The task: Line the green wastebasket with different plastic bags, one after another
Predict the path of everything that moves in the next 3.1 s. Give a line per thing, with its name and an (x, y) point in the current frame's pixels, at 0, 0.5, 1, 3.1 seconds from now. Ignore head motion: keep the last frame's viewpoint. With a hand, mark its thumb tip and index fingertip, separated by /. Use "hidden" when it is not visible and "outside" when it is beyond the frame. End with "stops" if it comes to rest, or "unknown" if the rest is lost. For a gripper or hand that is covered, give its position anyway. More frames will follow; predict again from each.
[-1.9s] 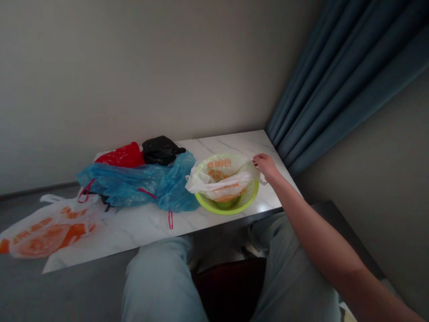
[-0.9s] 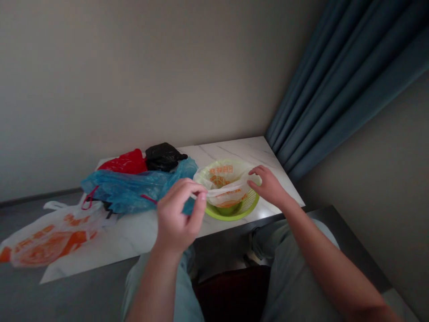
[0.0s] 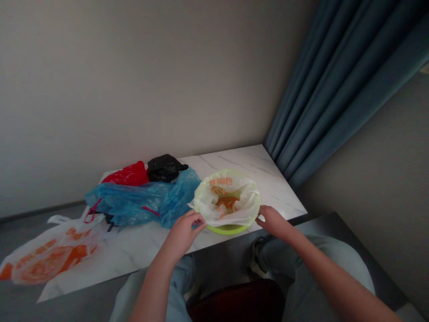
left hand: (205, 224)/(205, 227) (206, 225)/(205, 229) (183, 201)/(183, 202) (204, 186)/(202, 187)
right hand: (257, 218)/(253, 220) (254, 216)/(251, 217) (267, 198)/(264, 202) (249, 179)/(244, 171)

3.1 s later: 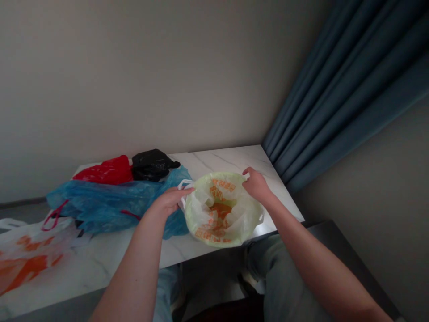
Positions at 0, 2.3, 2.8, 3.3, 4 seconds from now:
white plastic bag with orange print: (222, 210) (219, 203) stops
green wastebasket: (223, 211) (214, 205) stops
left hand: (197, 191)/(194, 191) (181, 194)/(179, 197) (188, 193)/(186, 185) unknown
right hand: (247, 184)/(242, 175) (237, 176)/(236, 182) (243, 181)/(242, 183) (244, 185)/(245, 184) (239, 188)/(235, 186)

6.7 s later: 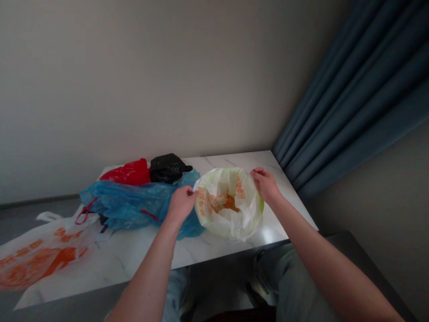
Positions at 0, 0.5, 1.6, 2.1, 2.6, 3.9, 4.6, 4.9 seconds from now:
white plastic bag with orange print: (228, 203) (236, 211) (236, 209) (229, 201) (236, 207) (234, 191) (240, 218) (238, 215)
left hand: (198, 192)/(195, 197) (213, 192)/(215, 195) (215, 225)/(217, 224) (199, 199)/(195, 203) unknown
right hand: (251, 173)/(255, 172) (233, 184)/(237, 182) (244, 172)/(245, 175) (250, 162)/(249, 167) (254, 167)/(254, 169) unknown

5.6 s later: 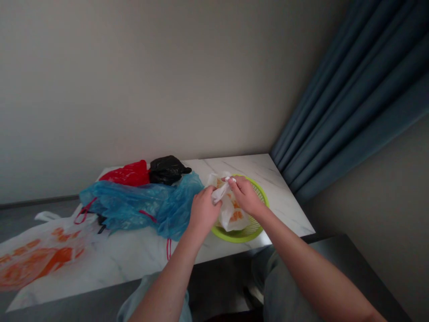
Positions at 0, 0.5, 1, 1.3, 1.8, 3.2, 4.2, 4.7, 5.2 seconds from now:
white plastic bag with orange print: (230, 206) (230, 216) (230, 217) (230, 217) (228, 212) (234, 200) (225, 206) hidden (46, 292)
left hand: (217, 201)/(220, 193) (223, 192)/(224, 181) (226, 195)/(224, 191) (222, 196)/(222, 193) (223, 196)/(226, 199) (212, 186)/(205, 184) (221, 190)/(215, 183) (135, 176)/(114, 170) (64, 273)/(78, 257)
right hand: (229, 179)/(223, 188) (224, 185)/(221, 196) (223, 184)/(216, 182) (224, 194)/(221, 185) (230, 193)/(229, 198) (248, 182)/(251, 185) (225, 197)/(217, 190) (261, 171)/(258, 173) (250, 179)/(250, 185)

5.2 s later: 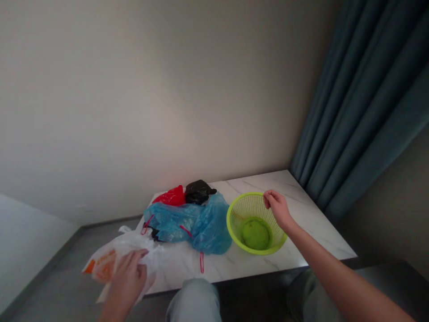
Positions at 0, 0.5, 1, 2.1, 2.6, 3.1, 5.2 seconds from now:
white plastic bag with orange print: (146, 261) (154, 269) stops
green wastebasket: (257, 224) (254, 216) (253, 212) (250, 226) stops
black plastic bag: (198, 191) (198, 191) (203, 187) (251, 245) (260, 310) (244, 282) (208, 279)
left hand: (143, 263)/(149, 254) (194, 204)/(188, 199) (197, 186)/(197, 187) (195, 301)/(186, 287) (242, 314)/(225, 267) (194, 291)/(193, 268) (166, 281)/(170, 274)
right hand: (264, 194)/(265, 200) (262, 192)/(263, 197) (270, 190)/(269, 195) (272, 229)/(270, 230) (244, 245)/(250, 250) (266, 223)/(272, 227) outside/(240, 302)

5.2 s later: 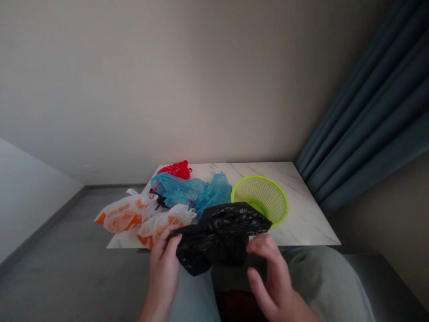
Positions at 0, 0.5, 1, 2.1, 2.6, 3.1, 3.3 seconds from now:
black plastic bag: (218, 236) (213, 247) (219, 226) (278, 210) (258, 198) (248, 204) (249, 204)
left hand: (179, 234)/(181, 229) (198, 245)/(197, 232) (185, 219)/(189, 219) (246, 164)/(254, 166) (221, 182)/(225, 179) (229, 189)/(231, 190) (232, 185)/(229, 189)
right hand: (255, 270)/(250, 253) (238, 258)/(235, 235) (288, 217)/(287, 216) (289, 210)/(295, 195) (296, 199)/(291, 192) (268, 204)/(261, 201) (267, 205)/(258, 200)

